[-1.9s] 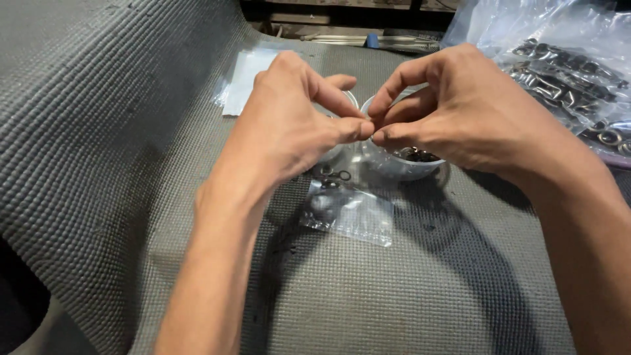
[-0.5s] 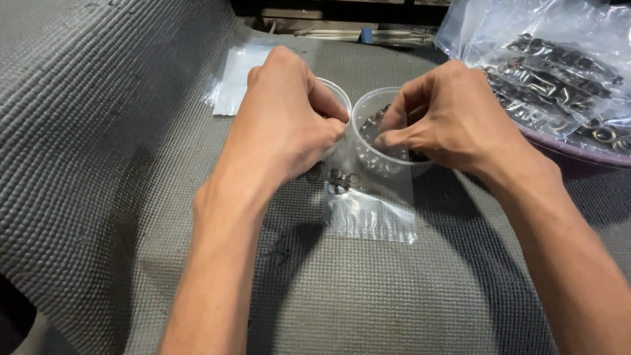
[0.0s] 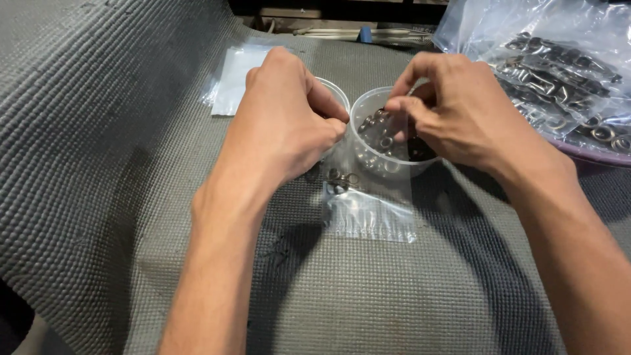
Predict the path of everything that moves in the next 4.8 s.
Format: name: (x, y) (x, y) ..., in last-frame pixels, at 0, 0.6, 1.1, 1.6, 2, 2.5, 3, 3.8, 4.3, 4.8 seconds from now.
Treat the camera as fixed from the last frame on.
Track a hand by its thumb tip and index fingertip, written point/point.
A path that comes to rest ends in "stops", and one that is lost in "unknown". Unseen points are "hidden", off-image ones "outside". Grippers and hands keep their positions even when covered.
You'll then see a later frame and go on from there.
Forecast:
small clear plastic bag with metal rings: (369, 183) (363, 182) (355, 182) (357, 187) (357, 187) (356, 186) (368, 177) stops
left hand: (313, 136)/(351, 140) (335, 126)/(357, 132) (359, 117)/(366, 113) (277, 138)/(291, 124) (301, 103)/(291, 116) (353, 98)/(350, 113) (316, 126)/(339, 122) (299, 127)/(331, 128) (306, 126)/(340, 125) (306, 125)/(343, 128)
right hand: (389, 102)/(389, 108) (359, 121)/(349, 109) (367, 132)/(360, 123) (374, 129)/(364, 126) (369, 127)/(365, 124) (374, 147)/(359, 119) (370, 113)/(360, 115) (364, 147)/(365, 142) (369, 119)/(378, 128) (372, 132)/(380, 123)

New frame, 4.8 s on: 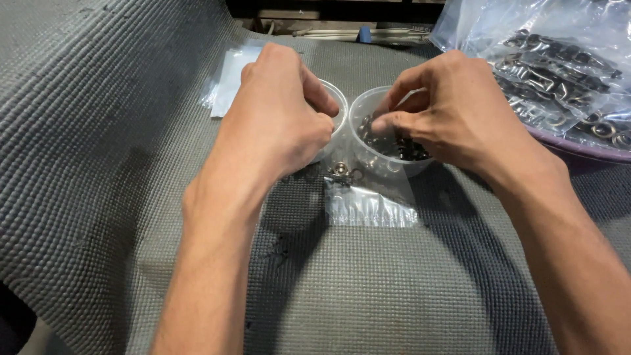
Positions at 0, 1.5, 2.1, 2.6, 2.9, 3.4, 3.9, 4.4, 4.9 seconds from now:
small clear plastic bag with metal rings: (368, 176) (354, 176) (354, 175) (356, 175) (356, 176) (352, 179) (352, 181) (357, 173) (357, 178)
small silver ring: hidden hidden hidden hidden hidden (372, 101) (365, 130) hidden hidden
left hand: (302, 126)/(340, 129) (307, 56)/(323, 64) (282, 131)/(284, 136) (294, 113)/(285, 137) (311, 111)/(304, 127) (368, 99)/(359, 108) (346, 132)/(355, 132) (307, 122)/(346, 135) (327, 132)/(350, 107)
right hand: (370, 132)/(378, 123) (387, 122)/(364, 120) (377, 124)/(360, 124) (383, 128)/(359, 130) (366, 141)/(360, 135) (363, 156)/(360, 131) (366, 158)/(355, 126) (377, 113)/(375, 121) (371, 136)/(368, 140)

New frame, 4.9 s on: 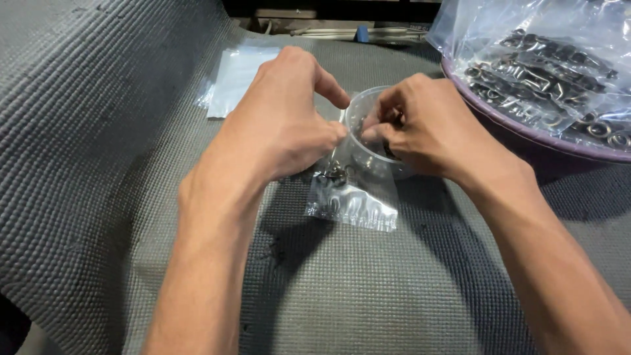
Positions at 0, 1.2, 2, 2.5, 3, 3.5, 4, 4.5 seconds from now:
small silver ring: hidden hidden hidden (300, 116) (312, 95) (355, 100) hidden hidden
left hand: (323, 134)/(346, 108) (298, 131)/(288, 129) (280, 123)/(268, 140) (297, 117)/(299, 116) (313, 80)/(303, 106) (357, 97)/(346, 112) (312, 126)/(338, 135) (312, 135)/(335, 134)
right hand: (368, 137)/(365, 141) (359, 107)/(376, 76) (348, 115)/(360, 91) (346, 114)/(361, 97) (341, 111)/(359, 92) (363, 91)/(359, 73) (383, 86)/(355, 87) (351, 153)/(365, 157)

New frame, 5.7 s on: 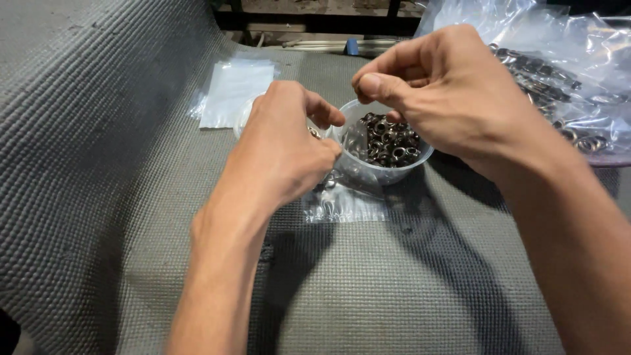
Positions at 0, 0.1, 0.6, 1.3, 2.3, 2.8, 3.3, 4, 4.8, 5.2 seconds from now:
dark metal eyelet: (359, 93) (360, 98) (364, 119) (368, 109) hidden hidden hidden hidden hidden hidden
left hand: (325, 149)/(341, 127) (318, 151)/(339, 124) (320, 153)/(340, 126) (314, 154)/(339, 127) (303, 159)/(330, 129) (309, 160)/(335, 129) (318, 155)/(330, 123) (291, 145)/(291, 139) (292, 115)/(285, 125) (333, 93)/(324, 89)
right hand: (354, 81)/(349, 95) (357, 91)/(351, 107) (354, 135)/(369, 126) (354, 126)/(366, 110) (348, 149)/(346, 145) (353, 133)/(359, 132) (317, 112)/(334, 118) (335, 127)/(337, 142) (335, 135)/(333, 143) (346, 137)/(329, 134)

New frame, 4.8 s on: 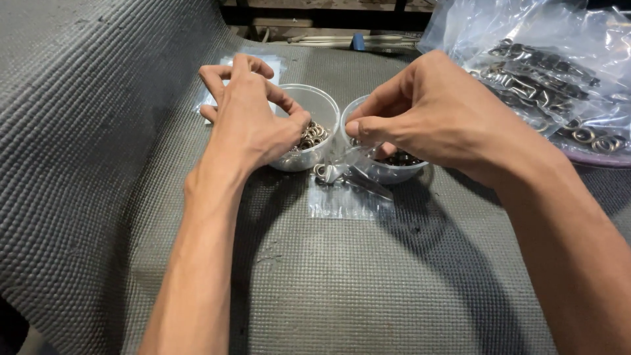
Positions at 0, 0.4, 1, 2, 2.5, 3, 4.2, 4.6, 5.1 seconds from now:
left hand: (300, 112)/(293, 122) (344, 90)/(334, 87) (310, 130)/(337, 134) (317, 134)/(340, 133) (322, 136)/(344, 133) (320, 134)/(340, 134) (319, 93)/(326, 106) (276, 144)/(276, 114) (316, 135)/(295, 131)
right hand: (345, 133)/(342, 141) (356, 136)/(339, 133) (376, 127)/(341, 141) (358, 152)/(360, 169) (347, 158)/(369, 170) (363, 139)/(350, 138) (345, 140)/(345, 140) stops

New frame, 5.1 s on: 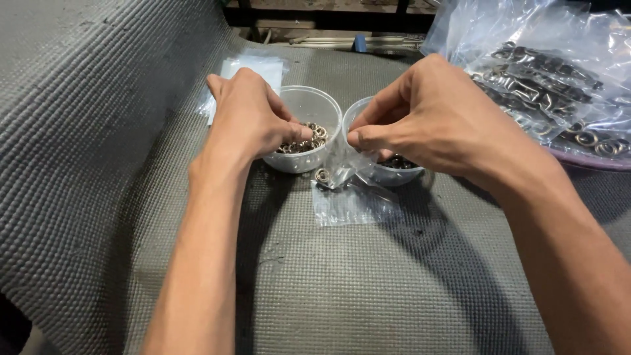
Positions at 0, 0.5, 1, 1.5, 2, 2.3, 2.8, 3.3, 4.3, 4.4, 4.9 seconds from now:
small clear plastic bag with metal rings: (355, 182) (355, 183) (354, 182) (355, 181) (356, 182) (357, 181) (360, 180) (364, 178) (353, 197) (348, 196) (346, 187)
left hand: (319, 136)/(297, 132) (323, 107)/(305, 103) (356, 134)/(352, 135) (307, 132)/(345, 134) (305, 135)/(345, 138) (310, 136)/(347, 134) (317, 137)/(361, 138) (324, 137)/(363, 131) (332, 161)/(352, 146) (322, 161)/(349, 145) (308, 150)/(351, 140)
right hand: (345, 142)/(347, 146) (352, 136)/(344, 146) (366, 134)/(343, 141) (369, 74)/(362, 105) (374, 156)/(379, 176) (369, 146)/(376, 167) (365, 147)/(371, 116) (380, 147)/(382, 130) (389, 138)/(397, 135) (378, 142)/(383, 135) (377, 124)/(386, 143)

